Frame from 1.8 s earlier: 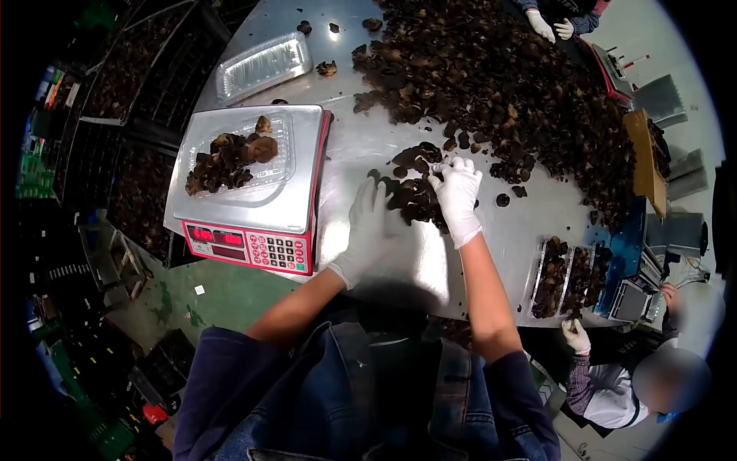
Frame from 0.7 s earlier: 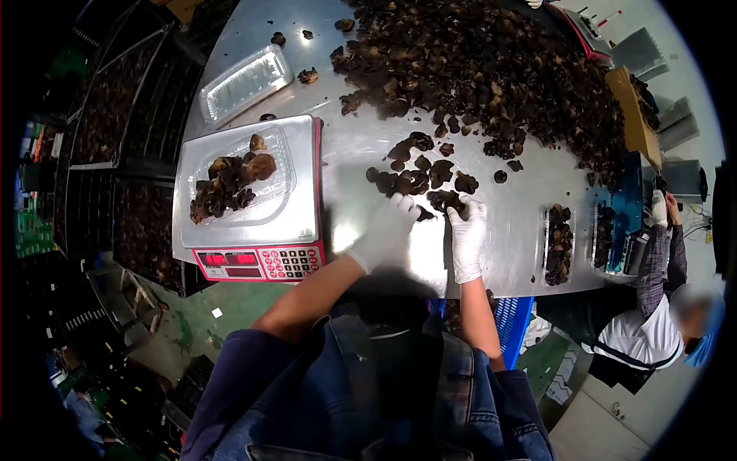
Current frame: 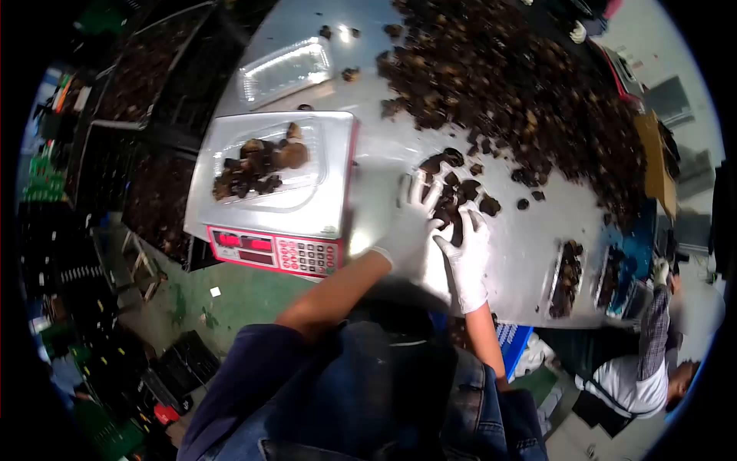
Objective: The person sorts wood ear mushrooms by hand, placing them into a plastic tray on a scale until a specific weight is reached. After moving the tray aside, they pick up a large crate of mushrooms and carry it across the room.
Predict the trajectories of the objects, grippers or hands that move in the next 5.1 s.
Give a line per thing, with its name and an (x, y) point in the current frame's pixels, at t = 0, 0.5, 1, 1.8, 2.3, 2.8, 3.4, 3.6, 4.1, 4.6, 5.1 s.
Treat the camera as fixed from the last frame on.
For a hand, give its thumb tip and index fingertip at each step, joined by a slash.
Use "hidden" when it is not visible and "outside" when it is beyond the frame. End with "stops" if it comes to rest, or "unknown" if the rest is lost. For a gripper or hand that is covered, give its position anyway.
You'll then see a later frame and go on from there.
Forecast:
left hand: (438, 223)/(436, 185) (436, 210)/(435, 206) (302, 174)/(299, 160) (212, 189)/(195, 172) (297, 231)/(293, 217) (417, 235)/(413, 197) (440, 191)/(441, 183) (440, 196)/(442, 192) (223, 159)/(221, 149) (174, 184)/(170, 171) (195, 176)/(191, 163)
right hand: (439, 239)/(463, 210) (446, 225)/(455, 208) (430, 200)/(430, 189) (319, 150)/(308, 138) (483, 299)/(479, 285) (463, 284)/(467, 272) (456, 218)/(456, 213) (462, 224)/(460, 217) (402, 202)/(397, 193) (279, 161)/(269, 152) (228, 171)/(217, 163)

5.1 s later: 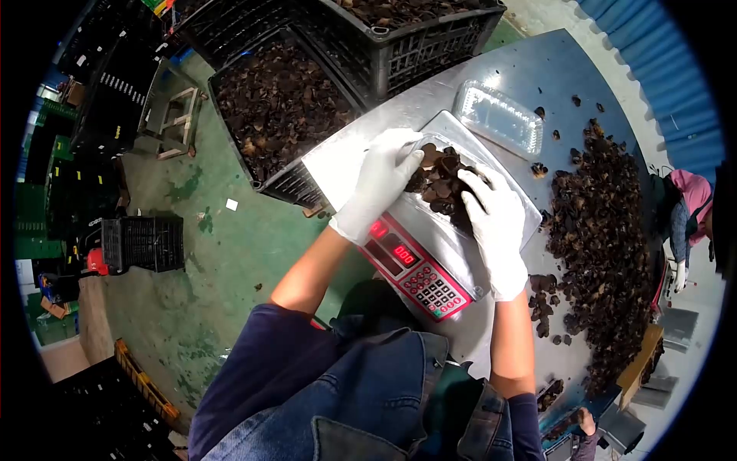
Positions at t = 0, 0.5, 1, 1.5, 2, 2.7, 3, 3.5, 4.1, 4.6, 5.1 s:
clear plastic tray: (447, 187) (447, 187) (447, 187) (447, 187) (447, 187) (447, 187) (471, 212) (530, 371) (538, 408) (569, 415) (569, 415)
left hand: (417, 155)/(419, 137) (406, 134)/(410, 120) (510, 242)/(524, 228) (541, 281)/(542, 275) (533, 248)/(544, 240) (404, 142)/(400, 128) (433, 162)/(428, 149) (550, 346)/(558, 332) (564, 388)/(567, 381) (555, 449)/(559, 448) outside
right hand: (469, 196)/(466, 178) (534, 261)/(537, 250) (557, 315)/(561, 309) (541, 305)/(549, 301) (546, 265)/(551, 261) (523, 233)/(521, 224) (516, 248)/(513, 240) (510, 406)/(514, 401) (509, 427)/(510, 425) (526, 429)/(532, 430) (513, 416)/(524, 416)

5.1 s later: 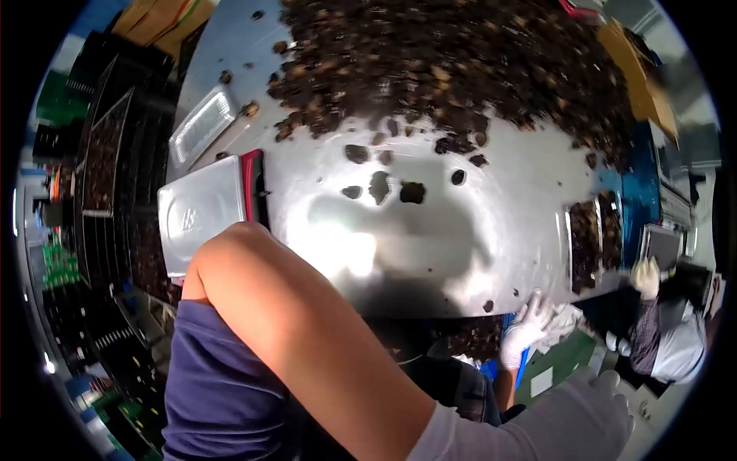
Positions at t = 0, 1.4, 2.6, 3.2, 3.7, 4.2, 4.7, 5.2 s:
clear plastic tray: (203, 126) (205, 127) (199, 209) stops
left hand: (579, 460)/(603, 428) (205, 141)/(206, 143) (202, 246)/(197, 232) (353, 179)/(332, 149) (364, 139)/(351, 116) (228, 158)/(227, 161) (261, 54)/(249, 42) (361, 33)/(355, 21)
right hand: (518, 296)/(535, 283) (246, 119)/(238, 98) (326, 103)/(319, 101) (482, 315)/(495, 291) (421, 250)/(477, 223) (432, 252)/(472, 223) (426, 247)/(477, 227) (421, 248)/(475, 227)

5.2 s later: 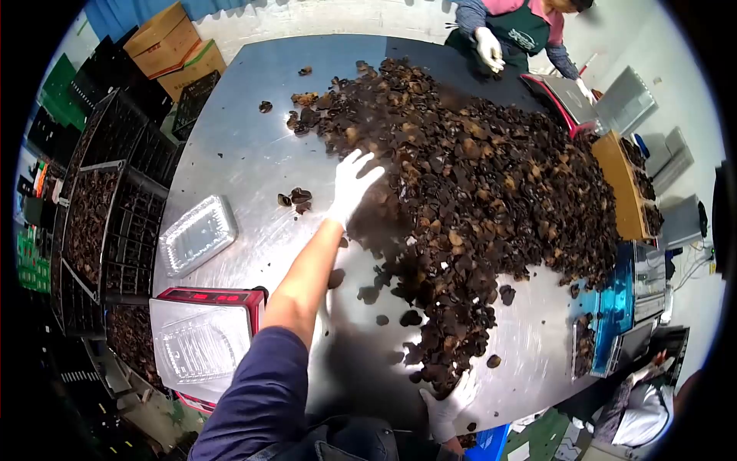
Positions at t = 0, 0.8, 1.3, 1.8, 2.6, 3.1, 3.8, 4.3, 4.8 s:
left hand: (380, 175)/(375, 159) (387, 354)/(373, 319) (379, 396)/(350, 370) (383, 408)/(374, 389) (377, 385)/(372, 369) (355, 373)/(356, 368) (385, 367)/(379, 355) (354, 363)/(354, 359) (375, 363)/(381, 360)
right hand: (417, 389)/(466, 372) (448, 399)/(487, 385) (380, 408)/(383, 388) (485, 431)/(506, 424) (378, 412)/(377, 401) (403, 402)/(419, 388) (393, 418)/(392, 409) (390, 410)/(396, 396) (403, 408)/(409, 401)

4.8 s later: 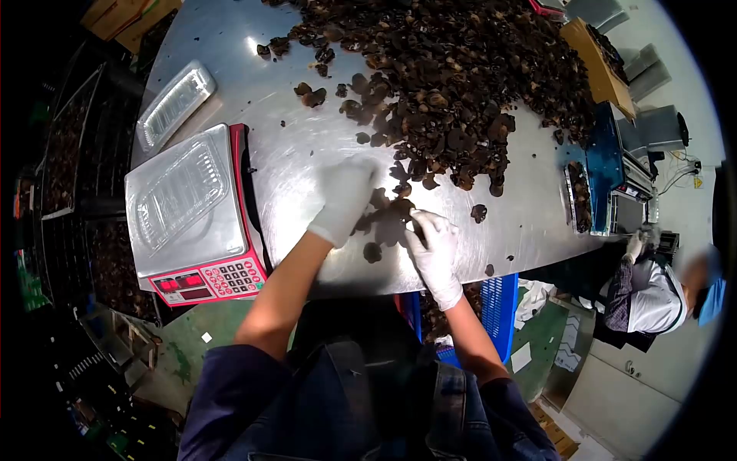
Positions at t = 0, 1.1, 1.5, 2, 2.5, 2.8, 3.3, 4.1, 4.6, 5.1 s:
handful of wood ear mushrooms: hidden (385, 214) (382, 215) (385, 210) (394, 201) (252, 172) (176, 197) (174, 204) stops
left hand: (368, 176)/(374, 173) (338, 209)/(338, 197) (362, 260)/(317, 208) (383, 233)/(382, 181) (388, 203)/(385, 178) (242, 188)/(219, 157) (173, 220)/(141, 188) (306, 229)/(312, 210) (408, 245)/(410, 236) (454, 187)/(459, 173)
right hand: (408, 231)/(414, 216) (414, 171)/(426, 156) (400, 244)/(431, 199) (391, 232)/(391, 194) (392, 208)/(391, 188) (251, 179)/(238, 158) (185, 199)/(167, 163) (433, 201)/(436, 186) (497, 220)/(489, 207) (475, 210)/(479, 206)

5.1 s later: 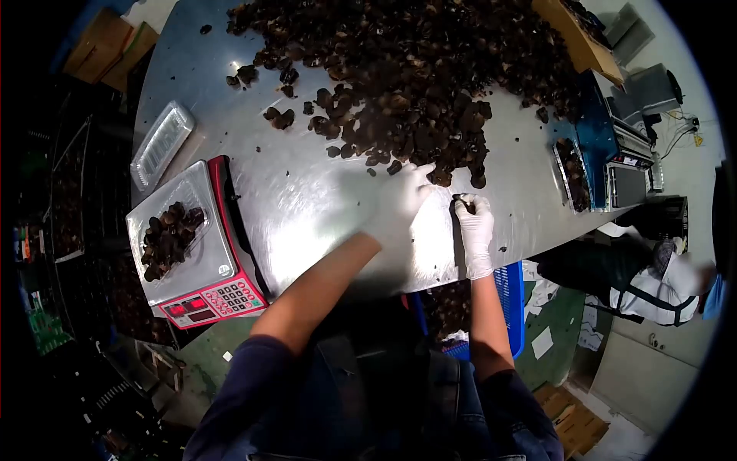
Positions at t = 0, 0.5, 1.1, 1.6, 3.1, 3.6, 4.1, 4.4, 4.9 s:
left hand: (427, 187)/(431, 171) (423, 191)/(425, 187) (396, 144)/(398, 136) (143, 248)/(136, 243) (183, 285)/(163, 275) (217, 294)/(207, 286) (290, 296)/(289, 275) (307, 197)/(304, 189) (140, 226)/(134, 218)
right hand: (456, 206)/(461, 201) (463, 165)/(479, 150) (416, 155)/(426, 129) (314, 168)/(309, 153) (256, 181)/(246, 162) (247, 188)/(240, 173) (361, 155)/(353, 151) (341, 146)/(342, 140) (298, 153)/(303, 150)

